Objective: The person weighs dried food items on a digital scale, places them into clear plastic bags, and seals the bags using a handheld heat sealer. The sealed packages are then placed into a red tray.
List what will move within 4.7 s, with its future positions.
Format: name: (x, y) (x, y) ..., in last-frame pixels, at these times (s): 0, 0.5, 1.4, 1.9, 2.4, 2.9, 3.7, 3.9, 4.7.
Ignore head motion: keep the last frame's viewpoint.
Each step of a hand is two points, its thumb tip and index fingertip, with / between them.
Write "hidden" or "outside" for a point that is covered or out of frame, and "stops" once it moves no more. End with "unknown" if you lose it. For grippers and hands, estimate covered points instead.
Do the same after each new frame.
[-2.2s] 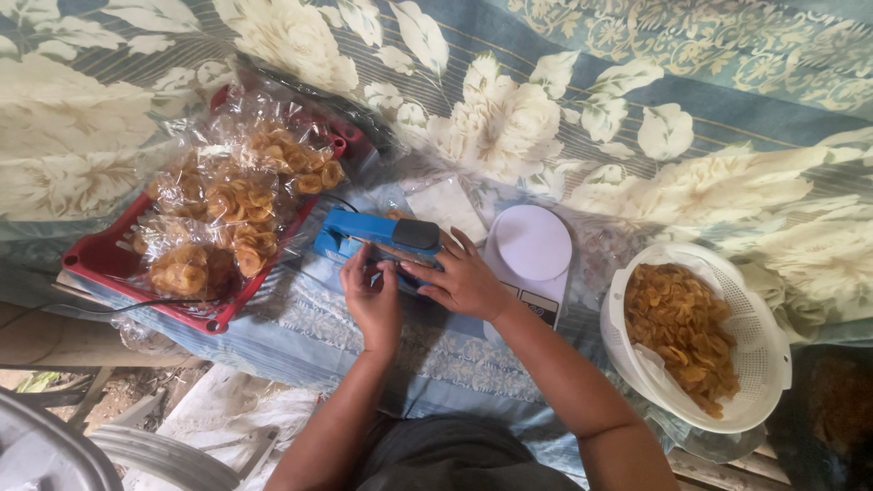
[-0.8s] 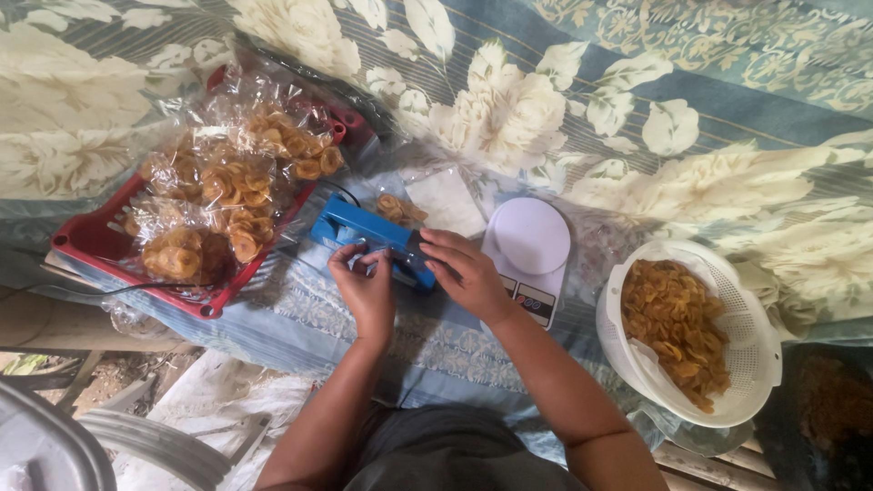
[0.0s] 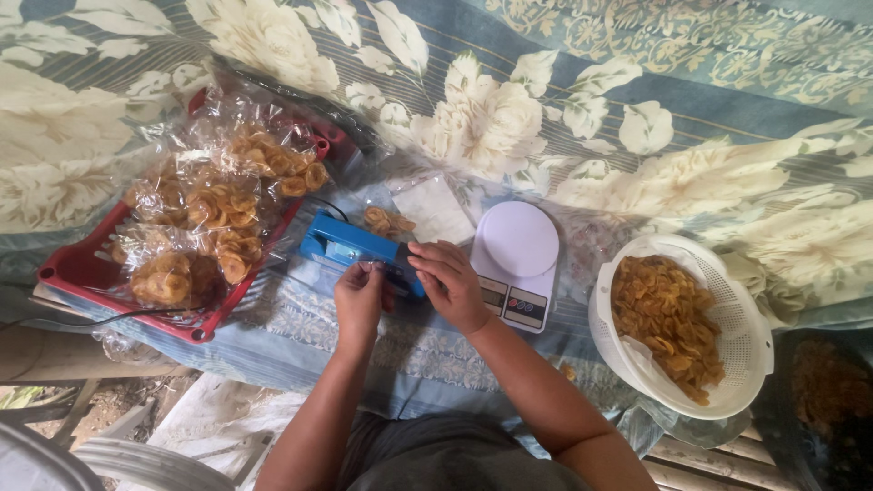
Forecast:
clear bag filled with chips: (386, 221) (386, 223) (439, 250) (543, 299) (537, 310) (513, 320) (258, 146) (269, 148) (279, 147)
left hand: (379, 263)/(383, 274) (378, 263)/(381, 274) (430, 251)/(430, 265) (527, 257)/(514, 227) (528, 295)/(535, 285) (501, 304)/(513, 299) (264, 168)/(243, 127) (285, 160)/(266, 124) (463, 262)/(469, 238)
right hand: (418, 270)/(412, 261) (418, 270)/(413, 260) (464, 274)/(467, 222) (545, 298)/(538, 274) (535, 309)/(524, 292) (516, 334)/(506, 302) (566, 306)/(556, 285) (515, 290)/(510, 277) (462, 255)/(457, 247)

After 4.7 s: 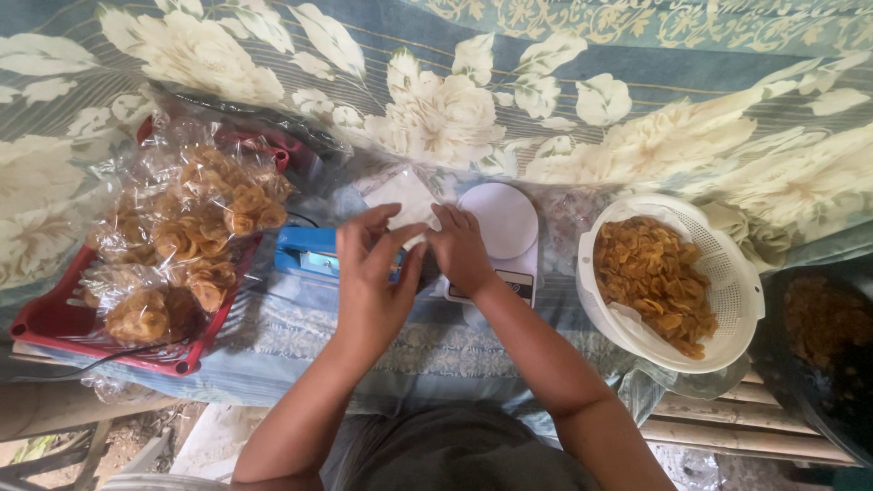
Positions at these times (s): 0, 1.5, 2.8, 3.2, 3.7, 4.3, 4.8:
small clear plastic bag: (409, 209) (528, 264) (560, 217) (562, 216) (568, 215) (578, 222) (587, 234)
dried banana chip: hidden hidden (683, 250) (583, 217) hidden hidden hidden
left hand: (420, 250)/(421, 224) (524, 257)/(514, 269) (551, 225)/(564, 206) (548, 222)/(566, 180) (544, 238)/(560, 226) (553, 231)/(575, 206) (563, 248)/(587, 222)
right hand: (435, 241)/(429, 232) (525, 275)/(538, 249) (679, 256)/(689, 250) (591, 223)/(595, 221) (578, 233)/(583, 224) (665, 297)/(660, 276) (677, 260)/(670, 252)

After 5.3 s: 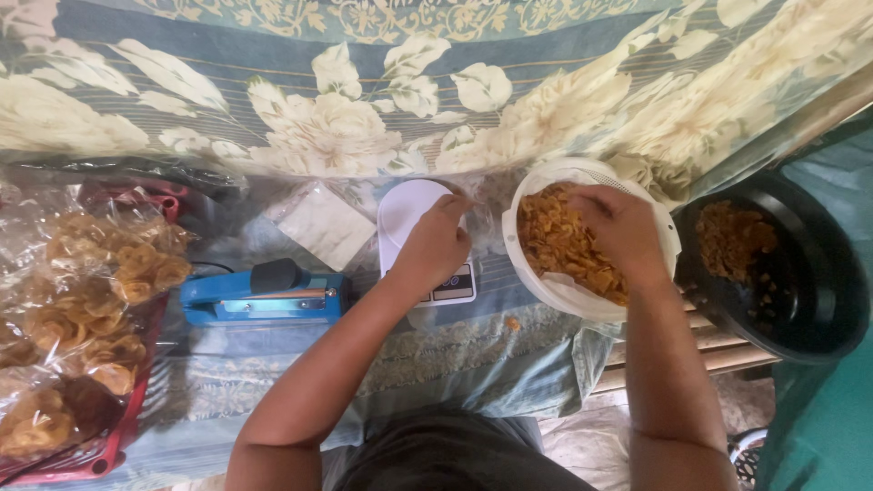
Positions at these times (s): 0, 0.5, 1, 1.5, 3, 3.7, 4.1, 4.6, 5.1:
left hand: (457, 231)/(473, 200) (466, 229)/(478, 199) (474, 228)/(488, 200) (466, 225)/(478, 195) (470, 231)/(478, 200) (452, 222)/(460, 193) (455, 225)/(463, 194) (460, 226)/(468, 195) (448, 224)/(458, 193)
right hand: (575, 204)/(574, 192) (601, 206)/(603, 198) (497, 220)/(495, 204) (591, 223)/(599, 216) (578, 195)/(575, 186) (610, 198)/(610, 197) (616, 221)/(616, 214) (521, 201)/(520, 187) (565, 266)/(582, 222)

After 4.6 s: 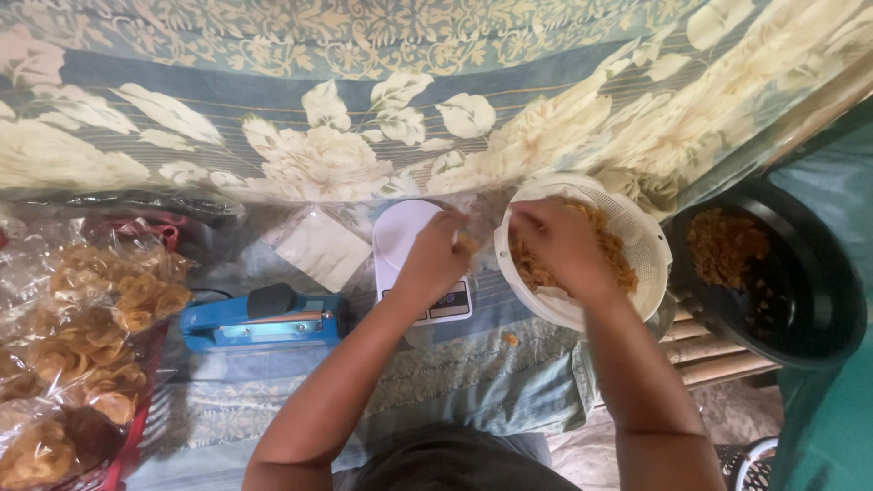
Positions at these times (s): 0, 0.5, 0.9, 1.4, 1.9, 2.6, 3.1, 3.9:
small clear plastic bag: (469, 236) (465, 234) (465, 233) (468, 238) (484, 251) (460, 245) stops
left hand: (458, 246)/(466, 216) (446, 244)/(455, 214) (444, 245)/(455, 213) (458, 252)/(464, 220) (471, 261)/(483, 229) (446, 249)/(455, 220) (445, 254)/(454, 225) (446, 255)/(454, 228)
right hand: (516, 221)/(516, 207) (563, 283)/(579, 239) (596, 226)/(597, 212) (604, 247)/(611, 240) (518, 236)/(516, 219) (601, 261)/(601, 255) (581, 255)/(579, 243) (628, 251)/(623, 233)

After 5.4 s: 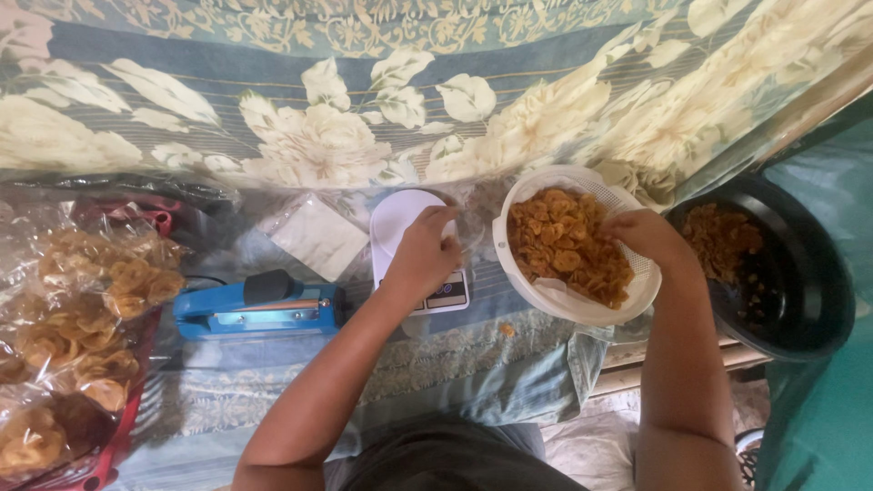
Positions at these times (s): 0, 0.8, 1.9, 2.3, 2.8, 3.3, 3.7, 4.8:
right hand: (607, 226)/(605, 224) (521, 217)/(519, 203) (516, 217)/(512, 201) (575, 228)/(588, 205) (565, 239)/(579, 213) (587, 227)/(587, 207) (592, 264)/(593, 247) (542, 225)/(543, 214)

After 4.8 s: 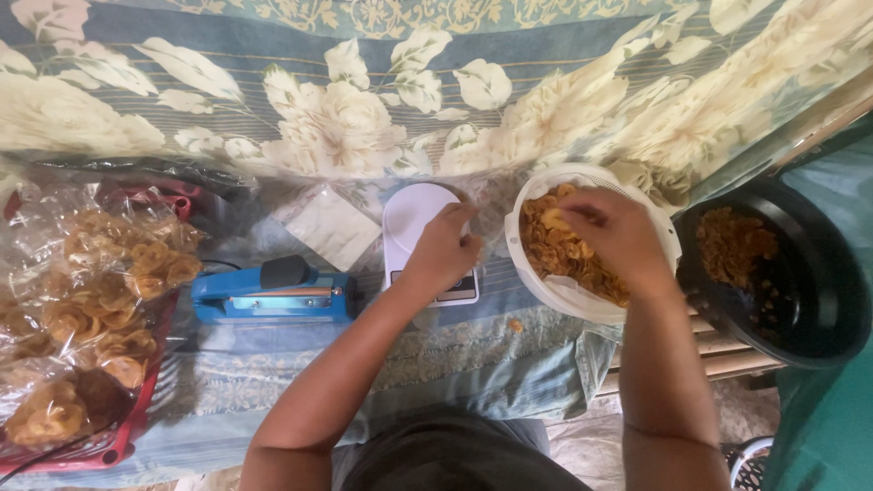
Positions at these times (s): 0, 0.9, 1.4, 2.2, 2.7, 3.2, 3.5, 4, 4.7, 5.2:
small clear plastic bag: (476, 235) (470, 237) (469, 234) (461, 233) (462, 233) (467, 237) (454, 239) (460, 230) (449, 231) (460, 236)
left hand: (471, 239)/(476, 209) (458, 232)/(467, 204) (461, 234)/(468, 207) (450, 232)/(455, 202) (452, 232)/(457, 204) (458, 239)/(466, 209) (448, 235)/(458, 208) (447, 221)/(459, 201) (436, 216)/(445, 195) (441, 226)/(452, 206)
right hand: (561, 220)/(561, 208) (584, 253)/(592, 234) (597, 252)/(597, 238) (617, 214)/(619, 205) (618, 241)/(624, 229) (495, 230)/(486, 208) (502, 235)/(485, 209) (488, 224)/(480, 219) (604, 254)/(604, 248) (588, 256)/(594, 246)

